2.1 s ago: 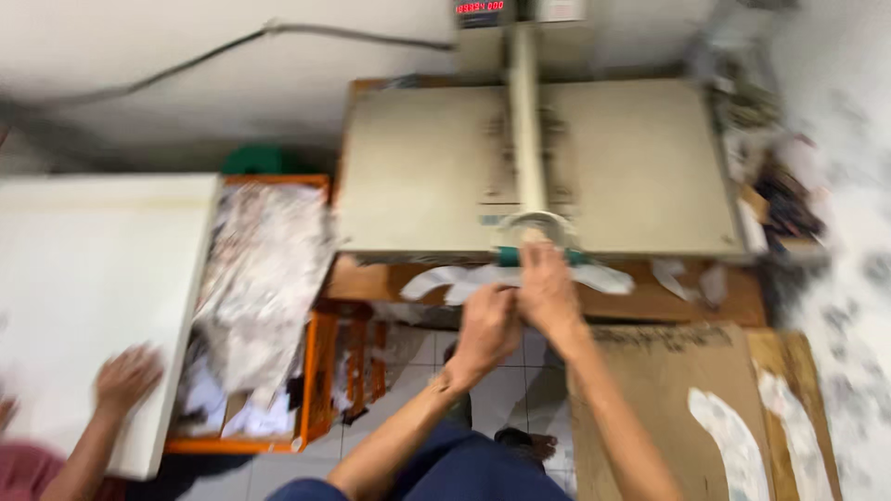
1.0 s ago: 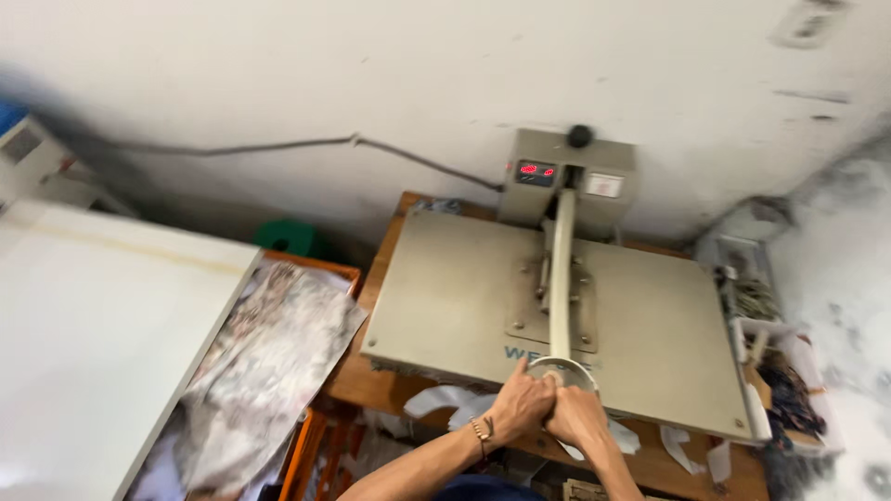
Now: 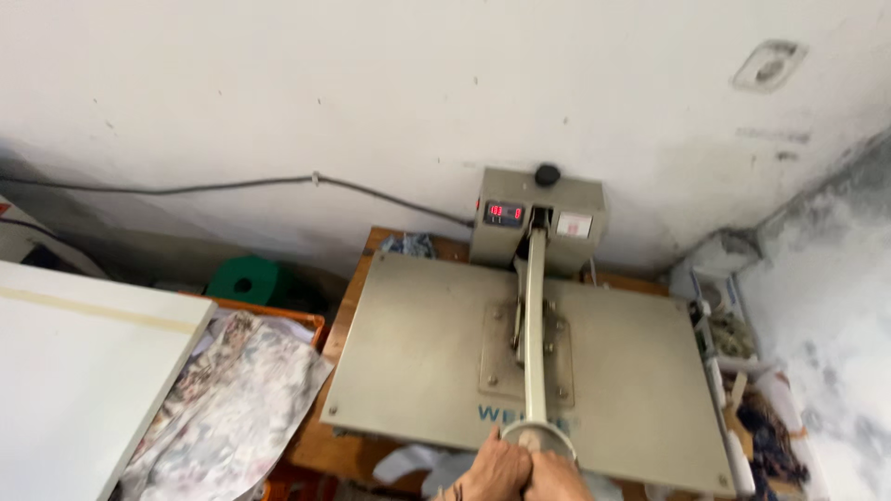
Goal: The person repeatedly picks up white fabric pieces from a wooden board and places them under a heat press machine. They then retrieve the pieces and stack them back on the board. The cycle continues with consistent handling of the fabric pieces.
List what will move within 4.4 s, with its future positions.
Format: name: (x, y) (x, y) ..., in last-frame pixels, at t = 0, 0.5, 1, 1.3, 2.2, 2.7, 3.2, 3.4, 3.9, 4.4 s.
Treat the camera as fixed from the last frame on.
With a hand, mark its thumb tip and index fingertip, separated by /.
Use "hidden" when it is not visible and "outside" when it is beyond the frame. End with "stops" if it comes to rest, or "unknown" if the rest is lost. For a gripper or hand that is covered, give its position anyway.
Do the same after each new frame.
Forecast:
beige heat press lid with lever handle: (529, 359) (553, 340) (540, 297) (509, 284) stops
brown cardboard sheet carrying fabric pieces: hidden hidden (485, 392) (485, 392) (486, 352) (478, 389) (500, 398) (520, 428) outside outside
left hand: (524, 476)/(514, 470) (562, 378)/(580, 335) (398, 461)/(386, 436) (354, 406)/(341, 393) (326, 317)/(318, 318) (291, 374)/(291, 376) (334, 352)/(332, 347) (354, 371)/(355, 368) (500, 435)/(496, 431) outside
right hand: (534, 485)/(535, 470) (604, 338)/(619, 339) (558, 190)/(566, 151) (489, 407)/(496, 389) (631, 344)/(650, 341) (638, 441)/(646, 436) (663, 404)/(661, 402) outside outside outside

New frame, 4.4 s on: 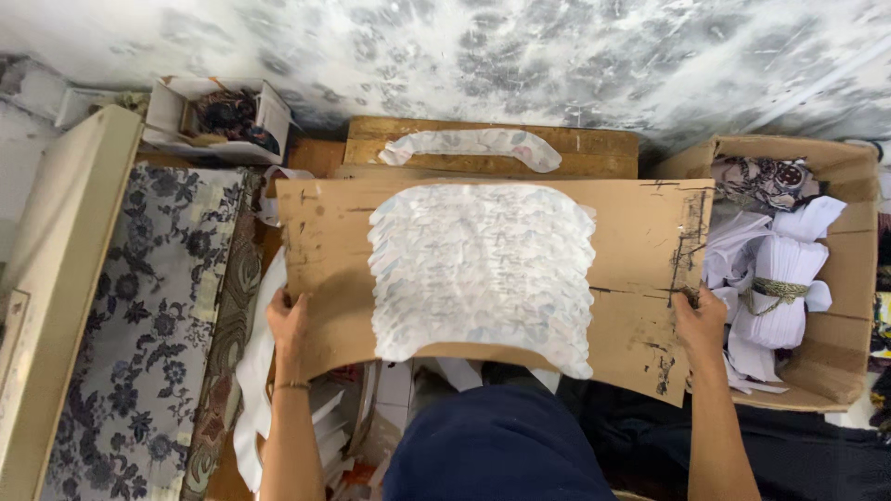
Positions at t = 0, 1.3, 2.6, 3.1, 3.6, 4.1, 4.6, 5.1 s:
brown cardboard sheet carrying fabric pieces: (487, 278) (491, 298) (497, 301) stops
curved white floral fabric strip: hidden hidden (502, 366) (478, 360) (497, 382) (604, 340) (654, 314) (643, 309)
left hand: (305, 294)/(298, 298) (334, 296)/(330, 296) (454, 380)/(436, 368) (458, 374)/(496, 388) (416, 351)/(421, 344) (562, 280)/(567, 281) (626, 251)/(616, 247) (558, 362)/(557, 352)
right hand: (676, 294)/(673, 285) (650, 302)/(658, 300) (569, 399)/(576, 400) (511, 413)/(525, 415) (576, 431)/(571, 408) (678, 429)/(687, 419) (638, 427)/(652, 426) (585, 396)/(602, 392)

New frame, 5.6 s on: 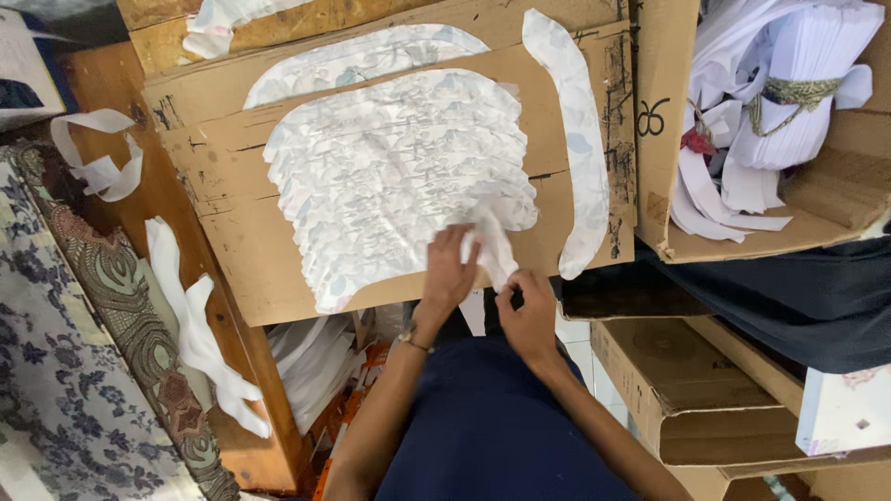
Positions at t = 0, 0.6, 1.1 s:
left hand: (477, 242)/(471, 227) (531, 241)/(530, 217) (516, 214)/(503, 205)
right hand: (506, 288)/(512, 286) (528, 268)/(532, 268) (446, 336)/(452, 330)

